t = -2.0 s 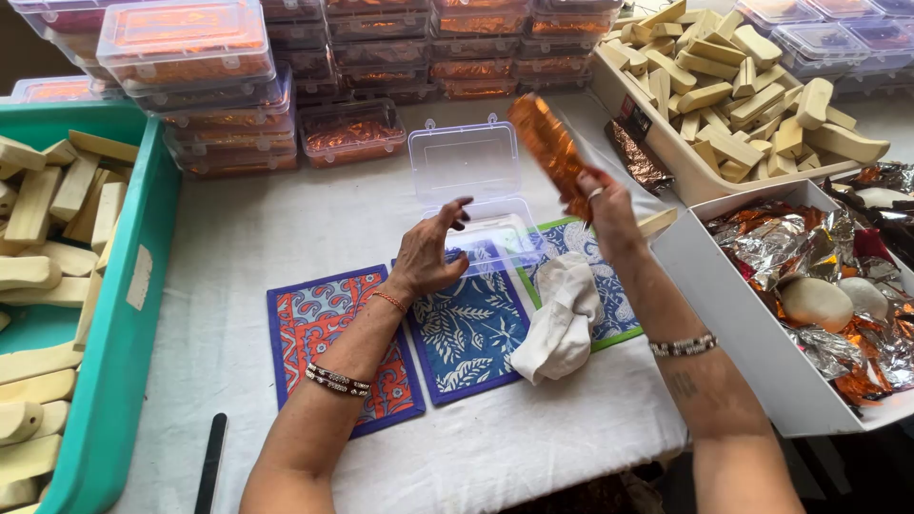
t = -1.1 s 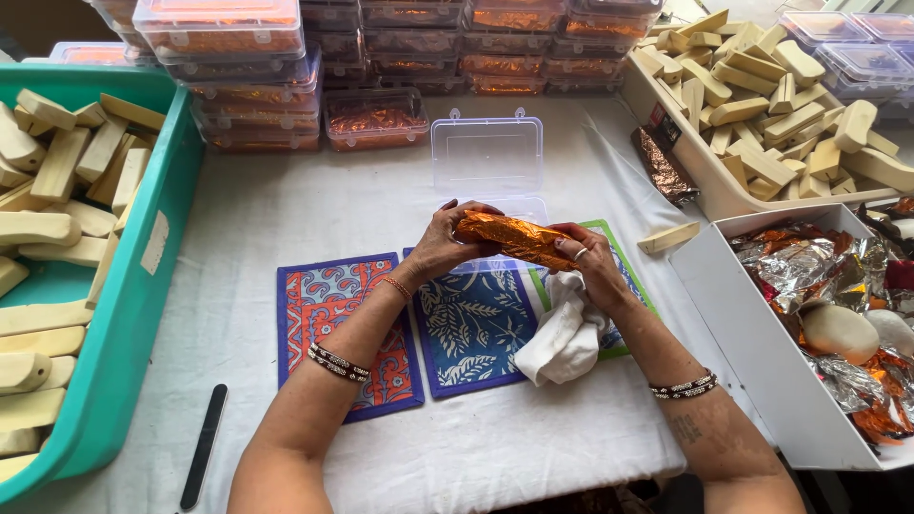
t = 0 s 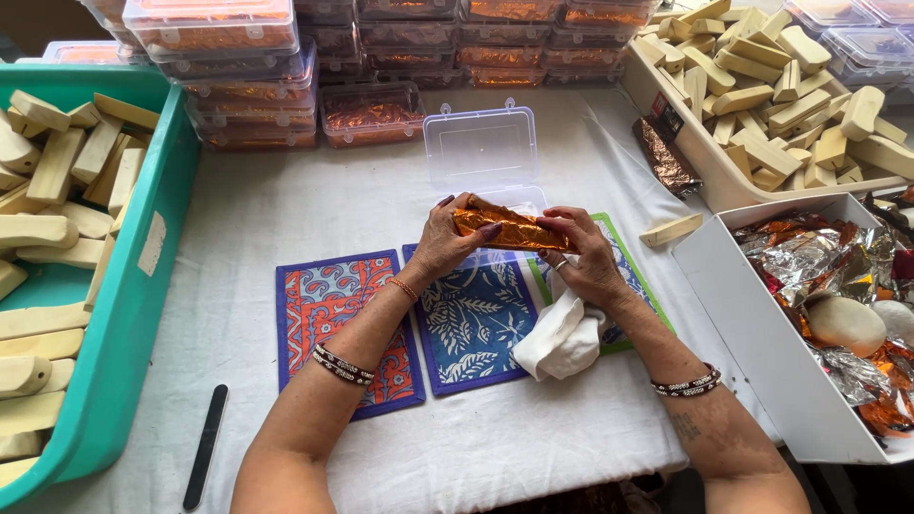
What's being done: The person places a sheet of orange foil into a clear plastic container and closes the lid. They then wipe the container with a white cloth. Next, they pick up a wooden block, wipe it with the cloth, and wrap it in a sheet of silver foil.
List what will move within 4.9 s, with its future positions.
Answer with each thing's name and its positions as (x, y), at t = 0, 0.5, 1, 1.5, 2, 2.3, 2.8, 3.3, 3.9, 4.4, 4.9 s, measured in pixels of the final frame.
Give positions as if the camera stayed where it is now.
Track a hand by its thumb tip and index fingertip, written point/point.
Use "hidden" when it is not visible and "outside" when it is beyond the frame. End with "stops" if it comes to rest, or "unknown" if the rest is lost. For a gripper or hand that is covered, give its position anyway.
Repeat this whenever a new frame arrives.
clear plastic container with hinged lid: (488, 190) (488, 190) (488, 190) (488, 190) (488, 190) (478, 205) (478, 194) (486, 197) (490, 203) (491, 204) (495, 209)
bright orange foil packet: (511, 230) (515, 247) (512, 247) (511, 247) (494, 244) stops
dark copper foil packet: (665, 157) (665, 157) (665, 157) (665, 157) (665, 157) (665, 157) (640, 133) (643, 137) (627, 131) (627, 130) (635, 121)
left hand: (500, 228)/(491, 215) (504, 247)/(492, 239) (498, 237)/(494, 235) (492, 227)/(490, 208) (441, 186)/(445, 179) (449, 188)/(446, 178) (446, 187)/(445, 180) (443, 187)/(442, 180) (439, 188)/(442, 184) (440, 189)/(439, 185) (452, 194)/(448, 183)
right hand: (538, 255)/(538, 220) (542, 241)/(546, 232) (538, 241)/(543, 236) (551, 232)/(550, 225) (593, 194)/(590, 195) (625, 163)/(632, 160) (646, 166)/(667, 146) (650, 172)/(674, 142) (643, 151)/(655, 141) (652, 141)/(659, 142) (644, 147)/(665, 138)

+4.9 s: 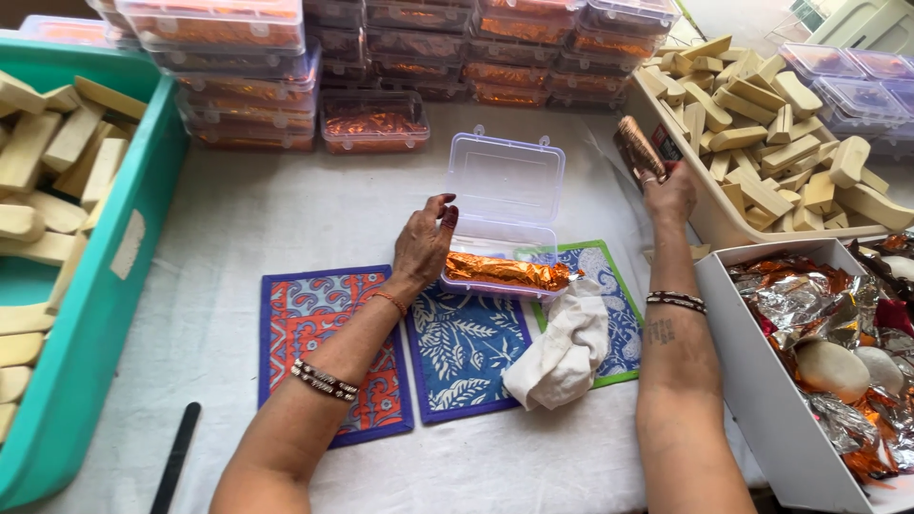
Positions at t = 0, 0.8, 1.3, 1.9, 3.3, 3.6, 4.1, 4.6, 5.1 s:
clear plastic container with hinged lid: (501, 231) (494, 220) (494, 220) (494, 220) (494, 220) (498, 227) (502, 233) (501, 251) (501, 249)
dark copper foil packet: (641, 150) (489, 248) (490, 241) (493, 235) stops
left hand: (455, 210)/(451, 198) (482, 249)/(479, 210) (464, 230)/(469, 216) (477, 249)/(476, 209) (465, 226)/(460, 208) (467, 221)/(449, 184) (420, 190)/(446, 184) (437, 198)/(456, 200) (453, 208)/(463, 204)
right hand: (644, 175)/(666, 167) (529, 252)/(525, 227) (519, 263)/(516, 229) (524, 246)/(521, 226) (529, 237)/(532, 233) (532, 234)/(538, 222) (591, 212)/(566, 199) (572, 259)/(561, 196) (530, 264)/(546, 203)

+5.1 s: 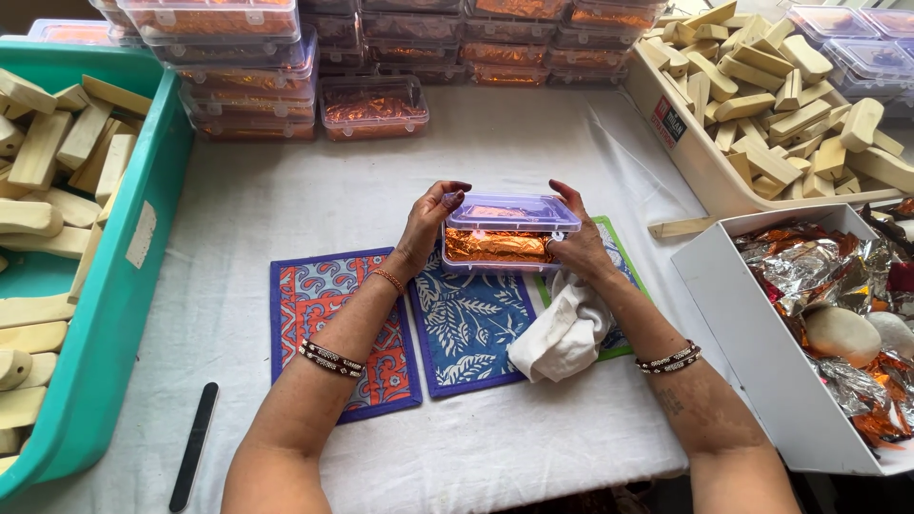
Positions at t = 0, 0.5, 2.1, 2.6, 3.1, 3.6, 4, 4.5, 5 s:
clear plastic container with hinged lid: (507, 231) (506, 232) (500, 236) (511, 239) (514, 226) (483, 206) (480, 205) (475, 204) (474, 200)
bright orange foil packet: (500, 246) (503, 249) (494, 247) (504, 246) (508, 242) (485, 217) stops
dark copper foil packet: (503, 216) (505, 220) (493, 219) (509, 222) (508, 211) (477, 189) (477, 188) stops
white cloth: (561, 330) (561, 330) (561, 330) (561, 330) (561, 330) (561, 330) (561, 330) (519, 253) (481, 175)
left hand: (459, 194)/(469, 189) (470, 215)/(472, 190) outside/(606, 504) (487, 213)/(453, 171) (474, 207)/(455, 182) (443, 192)/(419, 174) (446, 191)/(418, 171) (458, 204)/(422, 168) (460, 209)/(424, 171)
right hand: (539, 247)/(552, 186) (568, 209)/(545, 196) (532, 234)/(535, 199) (545, 222)/(540, 198) (562, 208)/(571, 181) (592, 192)/(580, 196) (590, 227)/(567, 217) (521, 246)/(513, 222) (465, 190)/(454, 161)

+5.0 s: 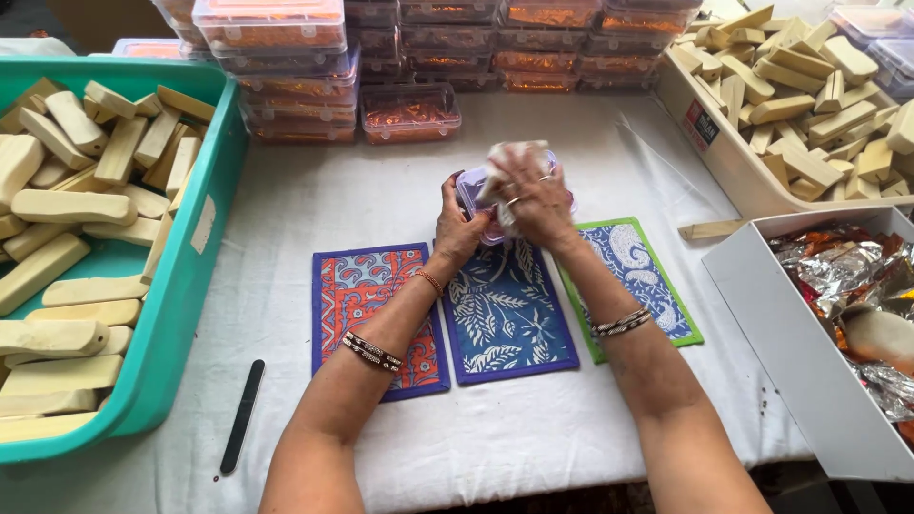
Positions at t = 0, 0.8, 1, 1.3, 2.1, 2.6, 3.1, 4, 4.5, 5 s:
clear plastic container with hinged lid: (507, 197) (509, 199) (518, 199) (521, 195) (497, 192) (538, 226) (525, 191) (485, 165) (496, 173) (540, 222)
bright orange foil packet: (511, 218) (508, 220) (523, 217) (526, 212) (503, 206) (533, 246) (540, 204) (506, 160) (514, 166) (539, 206)
dark copper foil packet: (503, 188) (493, 190) (514, 188) (518, 182) (497, 179) (538, 216) (516, 180) (470, 168) (479, 175) (546, 238)
white cloth: (514, 174) (545, 162) (564, 164) (569, 193) (567, 217) (579, 182) (580, 214) (536, 230) (543, 228) (598, 179)
left hand: (492, 208)/(459, 171) (494, 206)/(466, 169) (501, 209)/(472, 167) (508, 209)/(468, 161) (459, 191)/(446, 164) (497, 206)/(490, 175) (486, 201)/(468, 183) (488, 199)/(441, 169) (495, 201)/(456, 176) (519, 218)/(493, 177)
right hand: (498, 189)/(488, 161) (513, 184)/(510, 154) (556, 171)/(562, 144) (562, 188)/(580, 163) (569, 185)/(548, 185) (608, 178)/(576, 166) (602, 178)/(569, 174) (538, 213)/(530, 190) (537, 208)/(535, 187) (588, 174)/(589, 162)

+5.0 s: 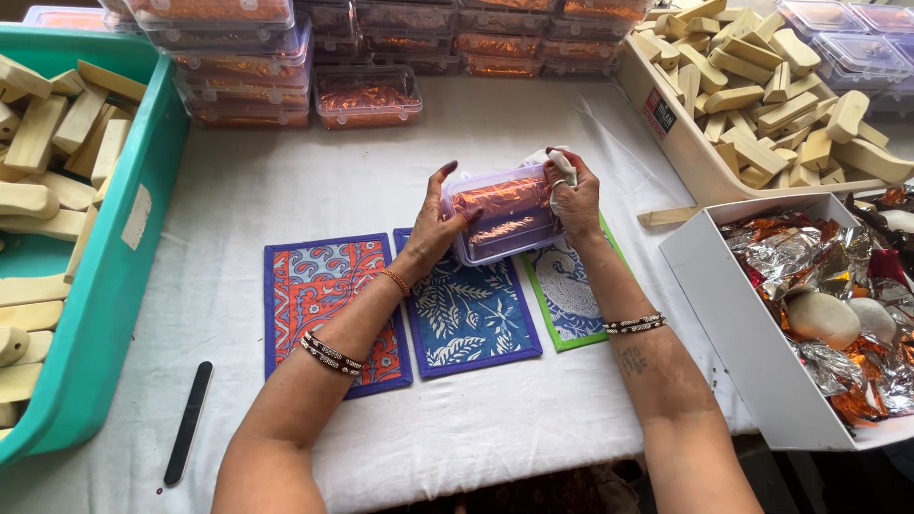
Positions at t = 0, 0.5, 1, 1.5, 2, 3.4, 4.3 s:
clear plastic container with hinged lid: (501, 213) (507, 203) (500, 206) (490, 211) (478, 183) (497, 206) (497, 203)
bright orange foil packet: (500, 196) (520, 187) (495, 192) (492, 198) (469, 175) (500, 224) (500, 223)
dark copper foil packet: (507, 228) (530, 214) (505, 224) (491, 230) (494, 196) stops
white cloth: (557, 168) (462, 189) (545, 174) (532, 169) (533, 202) (559, 169) (552, 183)
left hand: (479, 208)/(452, 167) (462, 203)/(455, 178) (470, 204)/(457, 179) (439, 185)/(445, 179) (434, 184)/(423, 176) (476, 206)/(442, 165) (468, 202)/(448, 164)
right hand: (548, 163)/(549, 151) (453, 221)/(444, 185) (555, 166)/(543, 158) (550, 176)/(524, 162) (544, 171)/(526, 162) (543, 171)/(549, 158) (560, 166)/(541, 164)

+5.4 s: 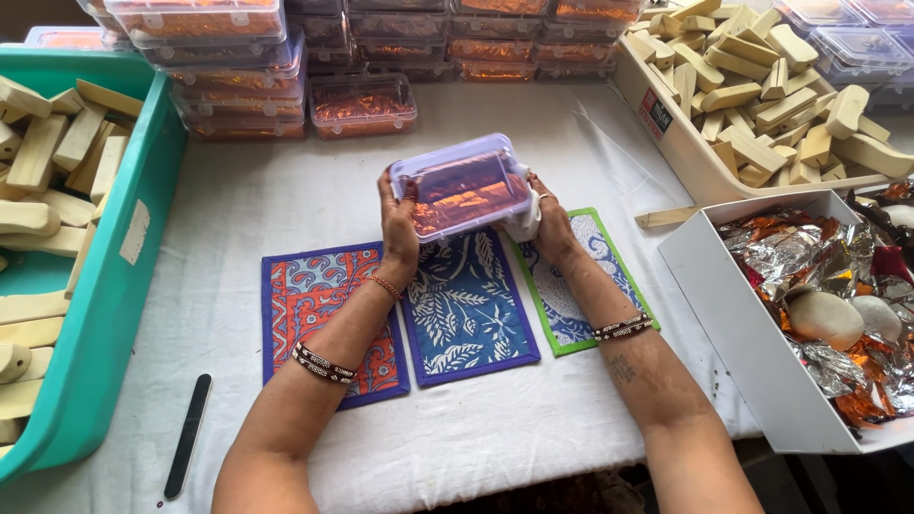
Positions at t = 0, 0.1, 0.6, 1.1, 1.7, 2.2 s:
clear plastic container with hinged lid: (460, 188) (452, 181) (502, 214) (458, 181) (503, 226) (476, 213)
bright orange foil packet: (464, 207) (461, 198) (521, 217) (475, 178) (507, 209) (467, 199)
dark copper foil packet: (458, 177) (448, 169) (489, 211) (442, 181) (500, 244) (477, 229)
white cloth: (524, 210) (513, 211) (548, 177) (507, 211) (536, 170) (501, 171)
left hand: (413, 184)/(404, 164) (406, 181)/(394, 165) (485, 228)/(457, 186) (444, 199)/(395, 171) (443, 192)/(450, 191) (452, 200)/(445, 183)
right hand: (538, 178)/(508, 172) (535, 175)/(499, 178) (565, 167)/(532, 164) (497, 202)/(490, 181) (542, 183)/(540, 157) (480, 196)/(492, 168)

